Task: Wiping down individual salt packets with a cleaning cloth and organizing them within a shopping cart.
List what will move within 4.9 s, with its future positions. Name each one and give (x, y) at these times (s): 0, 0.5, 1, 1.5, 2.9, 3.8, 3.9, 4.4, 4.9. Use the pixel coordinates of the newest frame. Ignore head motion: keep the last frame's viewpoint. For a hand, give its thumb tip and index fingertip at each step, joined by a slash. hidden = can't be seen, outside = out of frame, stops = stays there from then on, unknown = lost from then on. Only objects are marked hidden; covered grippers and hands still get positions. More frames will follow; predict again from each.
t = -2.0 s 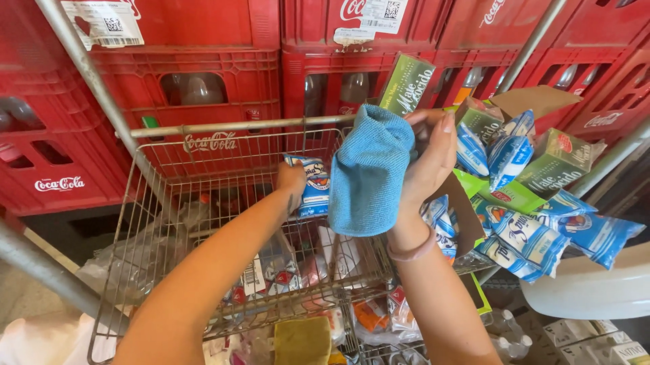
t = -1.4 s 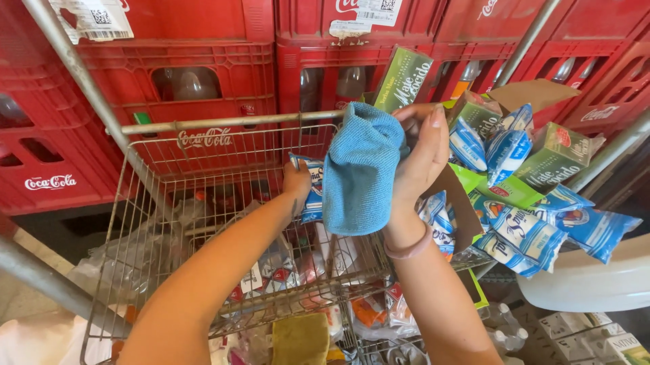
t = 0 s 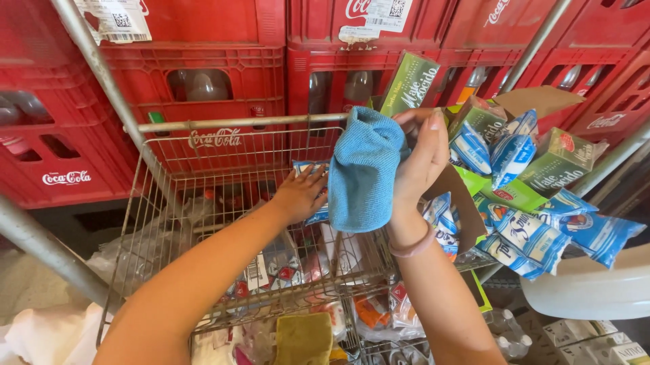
blue cleaning cloth: (366, 169) (316, 192) (261, 214) (250, 212) (251, 236) (200, 270) stops
blue and white salt packet: (315, 193) (277, 211) stops
blue and white salt packet: (513, 151) (513, 151) (513, 151) (513, 151) (562, 109) (244, 167) (229, 162) (199, 171) (238, 202)
left hand: (331, 196)/(329, 178) (273, 172)/(304, 157) (289, 200)/(271, 174) (266, 205)/(251, 181) (276, 235)/(251, 194) (201, 153)/(266, 152) (196, 145)/(238, 140) (175, 138)/(202, 148) (233, 173)/(240, 172)
right hand: (441, 115)/(397, 118) (360, 124)/(333, 139) (277, 158)/(276, 167) (300, 191)/(306, 178) (592, 74)/(601, 85) (273, 151)/(264, 155) (268, 152)/(260, 163) (210, 182)/(224, 181) (222, 180)/(240, 216)

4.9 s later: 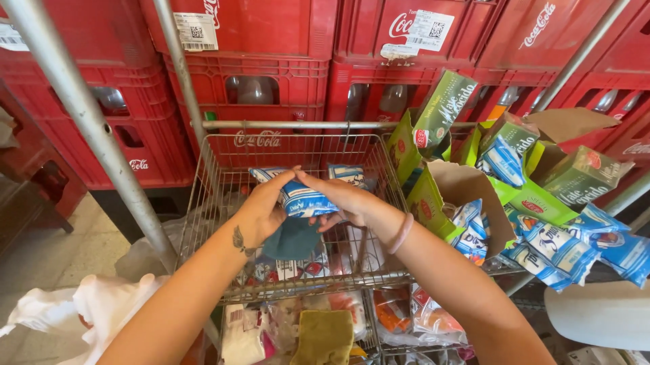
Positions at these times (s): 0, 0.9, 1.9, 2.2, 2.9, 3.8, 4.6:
blue cleaning cloth: (292, 239) (291, 240) (341, 183) (335, 157) (335, 124) (292, 186) (332, 126)
blue and white salt packet: (300, 194) (274, 158) (291, 141) (295, 143) (323, 187) (300, 157) (326, 192)
left hand: (297, 168)/(300, 168) (253, 135)/(264, 144) (272, 113)/(285, 127) (277, 120)/(296, 127) (314, 148)/(329, 161) (276, 149)/(309, 161) (321, 159)/(332, 173)
right hand: (296, 172)/(302, 205) (307, 253)/(290, 223) (345, 168)/(334, 158) (351, 148)/(347, 129) (333, 140)/(338, 116) (289, 206)/(280, 186) (331, 137)/(333, 123)

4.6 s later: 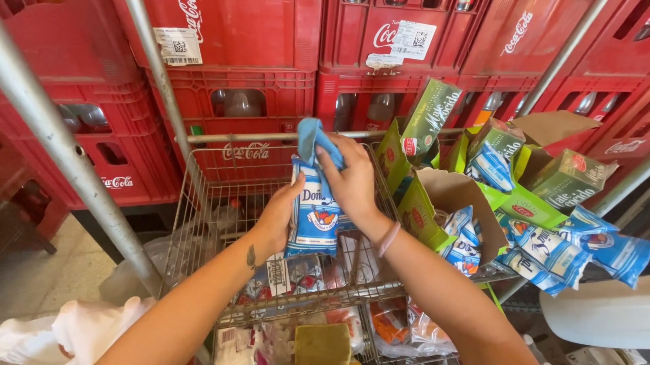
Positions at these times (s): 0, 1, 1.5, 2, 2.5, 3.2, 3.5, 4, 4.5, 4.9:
blue cleaning cloth: (317, 143) (287, 195) (286, 172) (315, 232) (320, 237) (349, 216) (349, 216) (340, 219) (322, 194) (297, 196)
blue and white salt packet: (315, 208) (265, 174) (314, 211) (273, 177) (275, 174) (292, 174) (293, 181) (274, 182) (282, 184) (269, 179)
left hand: (309, 173)/(321, 187) (240, 151)/(264, 155) (263, 159)/(292, 165) (243, 147)/(268, 152) (241, 146)/(267, 149) (259, 149)/(300, 170) (272, 156)/(303, 173) (253, 156)/(274, 170) (271, 158)/(284, 171) (258, 159)/(282, 170)
right hand: (318, 151)/(319, 137) (295, 193)/(293, 181) (292, 184)/(292, 172) (290, 205)/(311, 215) (278, 204)/(284, 189) (312, 189)/(316, 162) (310, 191)/(311, 169) (299, 209)/(304, 183) (297, 205)/(308, 160) (287, 217)/(281, 180)

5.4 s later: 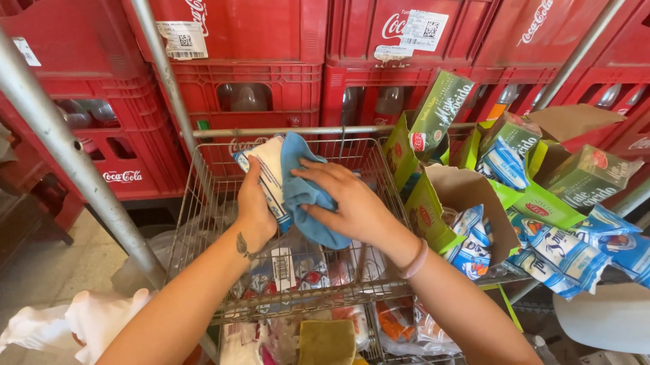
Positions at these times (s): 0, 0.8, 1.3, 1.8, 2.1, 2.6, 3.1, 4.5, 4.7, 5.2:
blue cleaning cloth: (308, 193) (330, 175) (295, 206) (344, 158) (297, 217) (308, 198) (332, 170) (314, 209) (314, 205) (338, 228)
blue and white salt packet: (272, 179) (307, 203) (282, 169) (308, 202) (287, 183) (292, 207) (304, 209) (257, 168) (267, 173) (295, 182)
left hand: (255, 152)/(277, 160) (300, 165)/(319, 185) (254, 144)/(294, 157) (297, 162)/(314, 178) (252, 153)/(297, 166) (269, 154)/(314, 166) (280, 148)/(309, 173) (208, 151)/(240, 151) (220, 141)/(257, 149) (261, 152)/(300, 181)
right hand: (304, 206)/(294, 173) (326, 161)/(330, 143) (300, 216)/(285, 183) (360, 153)/(367, 116) (307, 223)/(281, 196) (306, 188)/(304, 160) (339, 158)/(342, 130) (305, 216)/(293, 192) (296, 222)/(300, 164) (303, 204)/(320, 194)

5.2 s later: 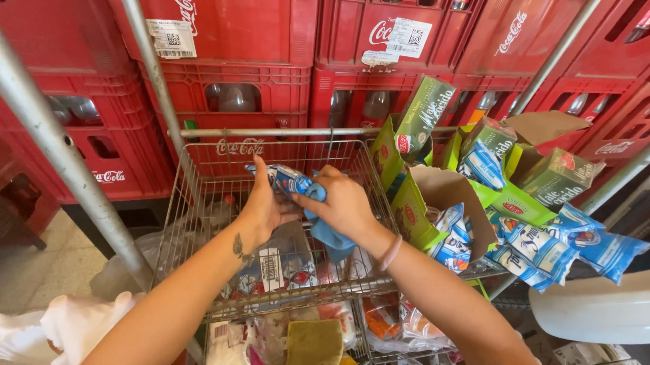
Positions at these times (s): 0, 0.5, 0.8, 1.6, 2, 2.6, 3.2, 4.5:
blue cleaning cloth: (329, 225) (333, 212) (338, 221) (361, 205) (386, 184) (395, 184) (394, 188) (372, 243)
blue and white salt packet: (286, 180) (304, 163) (293, 173) (279, 190) (337, 229) (365, 254) (366, 259) (361, 268)
left hand: (254, 150)/(291, 179) (275, 162)/(266, 181) (274, 155)/(288, 172) (263, 161)/(264, 172) (331, 194)/(333, 208) (358, 212)/(339, 229) (364, 227)/(341, 225) (281, 245)/(276, 237)
right hand: (294, 202)/(311, 192) (313, 160)/(320, 175) (305, 164)/(312, 181) (338, 158)/(341, 162) (404, 132)/(393, 139) (401, 134)/(392, 145) (400, 138)/(391, 148) (325, 239)/(343, 219)

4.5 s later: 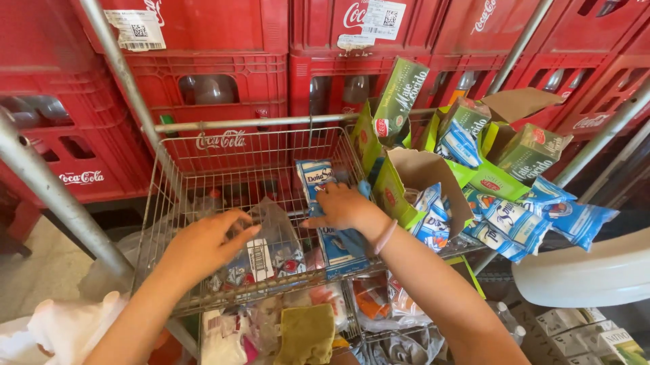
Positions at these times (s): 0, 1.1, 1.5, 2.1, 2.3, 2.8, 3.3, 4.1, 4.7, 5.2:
blue cleaning cloth: (350, 225) (336, 217) stops
blue and white salt packet: (431, 217) (431, 217) (429, 220) (467, 153) (420, 153) (288, 166) (269, 185) (264, 192) (267, 187) (266, 181)
left hand: (255, 232)/(251, 224) (261, 278)/(253, 269) (262, 280)/(253, 276) (261, 269)/(256, 253) (268, 231)/(272, 211) (301, 178)/(292, 167) (266, 167)/(273, 186) (275, 178)/(274, 190) (265, 163)/(275, 185) (260, 159)/(269, 175)
right hand: (303, 224)/(322, 204) (430, 188)/(434, 179) (426, 191)/(434, 189) (497, 105)/(503, 124) (450, 100)/(454, 122) (270, 123)/(290, 127) (265, 155)/(279, 167) (259, 168)/(267, 178) (259, 159)/(266, 166) (263, 152)/(268, 157)

